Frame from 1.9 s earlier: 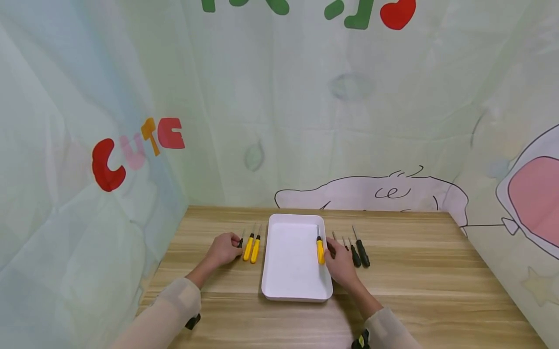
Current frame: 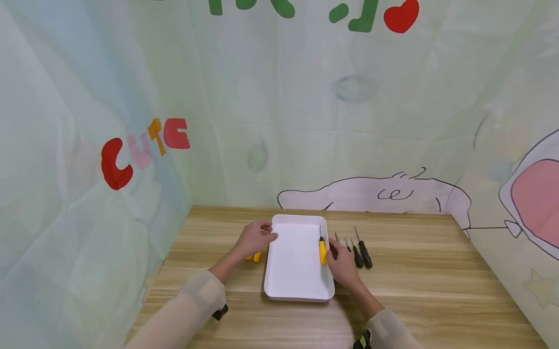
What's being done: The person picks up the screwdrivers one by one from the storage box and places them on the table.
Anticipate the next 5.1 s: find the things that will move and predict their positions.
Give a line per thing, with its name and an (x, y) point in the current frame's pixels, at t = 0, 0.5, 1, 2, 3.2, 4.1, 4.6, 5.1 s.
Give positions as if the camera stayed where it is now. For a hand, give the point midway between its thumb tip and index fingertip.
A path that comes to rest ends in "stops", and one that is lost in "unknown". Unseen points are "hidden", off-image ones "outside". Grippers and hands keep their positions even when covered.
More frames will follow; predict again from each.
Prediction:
yellow-handled screwdriver: (322, 248) (322, 248) (322, 248) (322, 248) (322, 248) (316, 246) (308, 245) (295, 239)
left hand: (265, 229) (281, 235) (289, 238) (308, 246) (312, 246) (305, 244) (297, 243) (284, 239)

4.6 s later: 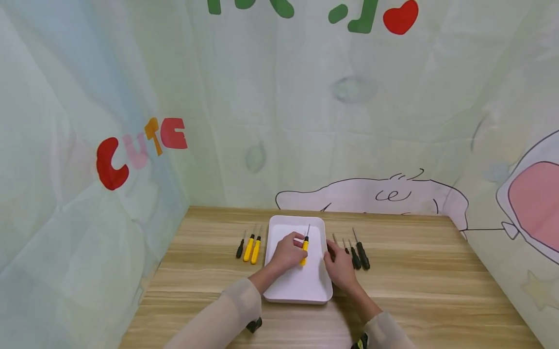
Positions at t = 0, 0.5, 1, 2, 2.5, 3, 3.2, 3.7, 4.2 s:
yellow-handled screwdriver: (306, 246) (293, 240) (283, 233) (260, 223) (253, 224) (244, 223) (240, 224) (236, 230) (232, 236)
left hand: (295, 244) (282, 240) (271, 232) (248, 223) (241, 224) (233, 223) (230, 224) (226, 229) (222, 236)

